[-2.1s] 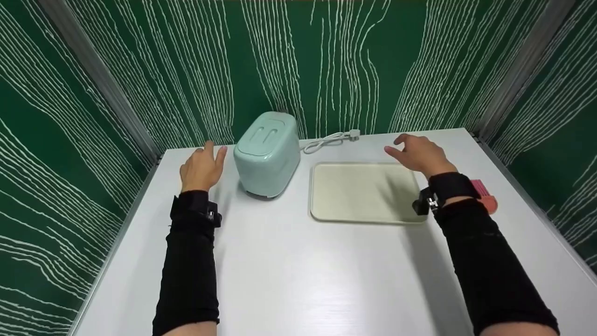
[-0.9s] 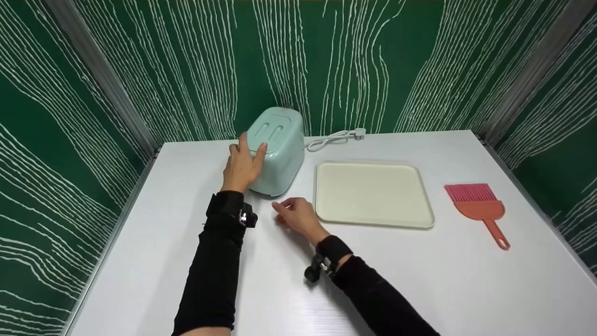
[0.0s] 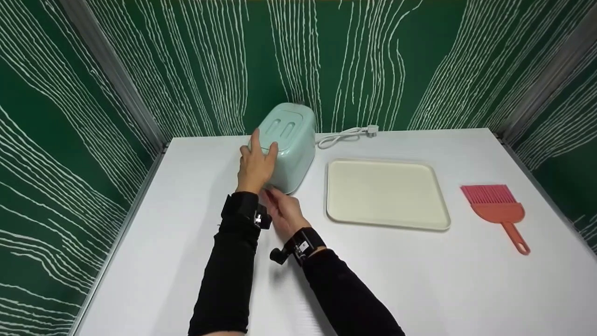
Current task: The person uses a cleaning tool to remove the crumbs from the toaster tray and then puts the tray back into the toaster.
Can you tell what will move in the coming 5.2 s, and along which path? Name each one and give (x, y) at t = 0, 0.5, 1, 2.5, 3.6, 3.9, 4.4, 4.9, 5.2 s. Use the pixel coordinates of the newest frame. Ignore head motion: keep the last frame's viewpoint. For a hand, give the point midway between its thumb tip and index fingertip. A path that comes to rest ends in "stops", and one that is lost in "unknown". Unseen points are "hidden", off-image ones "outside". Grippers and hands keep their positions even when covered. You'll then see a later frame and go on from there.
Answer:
right hand: (282, 186) (280, 188) (278, 191) (279, 199) (279, 201) (281, 202) (287, 205) (281, 206) (279, 208)

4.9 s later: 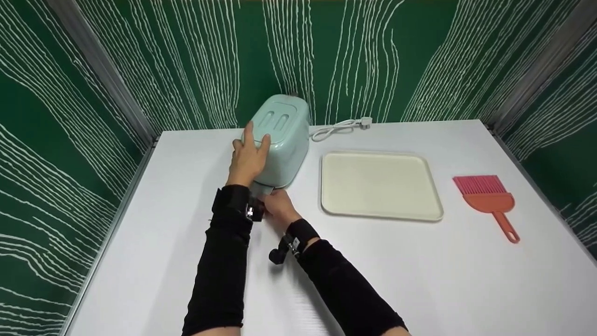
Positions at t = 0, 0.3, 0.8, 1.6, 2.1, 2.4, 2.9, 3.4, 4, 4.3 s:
metal crumb tray with gray handle: (261, 189) (261, 190) (262, 192) (263, 194) (263, 196) (263, 196) (263, 198) (262, 202) (264, 207) (262, 216)
right hand: (276, 199) (274, 201) (272, 207) (273, 214) (272, 219) (270, 221) (263, 223) (262, 227) (263, 233) (265, 238)

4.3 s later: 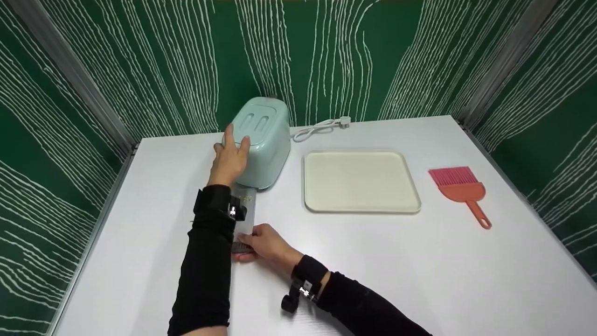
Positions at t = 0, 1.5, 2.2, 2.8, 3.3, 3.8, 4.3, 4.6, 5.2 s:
metal crumb tray with gray handle: (246, 217) (291, 202) (321, 181) (336, 171) (340, 169) (340, 168) (336, 171) (336, 171) (333, 175)
left hand: (250, 128) (250, 129) (255, 134) (302, 152) (332, 170) (343, 178) (343, 180) (342, 181) (339, 183)
right hand: (250, 239) (301, 224) (330, 201) (342, 189) (346, 186) (344, 187) (342, 191) (342, 189) (380, 178)

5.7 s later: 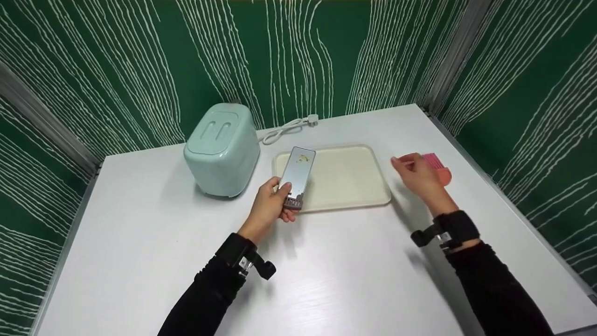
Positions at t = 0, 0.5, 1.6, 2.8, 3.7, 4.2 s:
orange hand brush with pink bristles: (438, 171) (428, 175) (427, 176) (431, 171) (432, 164) (414, 156)
right hand: (406, 158) (447, 181) (452, 194) (446, 187) (451, 178) (431, 169)

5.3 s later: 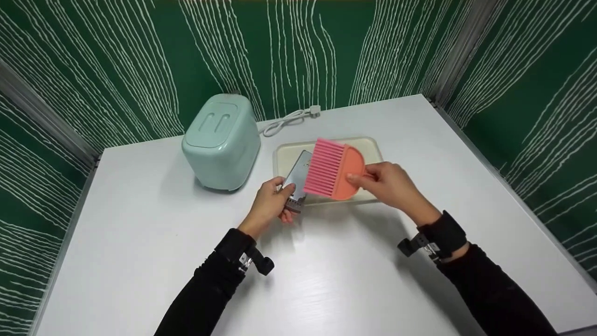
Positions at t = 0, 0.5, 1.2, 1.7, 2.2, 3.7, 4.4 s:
orange hand brush with pink bristles: (342, 172) (331, 181) (337, 175) (337, 172) (334, 175) (331, 178) (330, 181)
right hand: (369, 182) (358, 189) (365, 184) (366, 181) (365, 183) stops

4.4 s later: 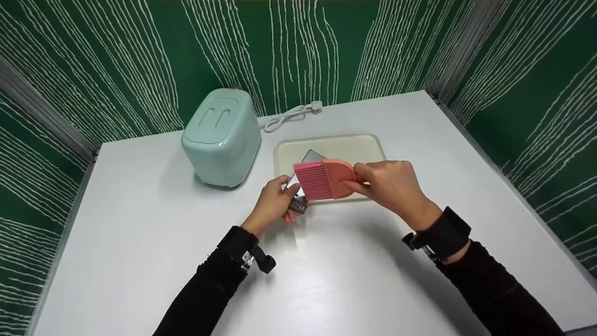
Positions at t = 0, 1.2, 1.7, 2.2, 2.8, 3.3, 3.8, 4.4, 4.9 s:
metal crumb tray with gray handle: (297, 183) (300, 183) (302, 181) (304, 181) (303, 180) (303, 182) (302, 196) stops
orange hand brush with pink bristles: (332, 178) (338, 172) (339, 172) (346, 162) (358, 152) (346, 154) (327, 167) stops
right hand: (366, 183) (371, 178) (371, 178) (378, 170) (387, 160) (373, 167) (355, 178) stops

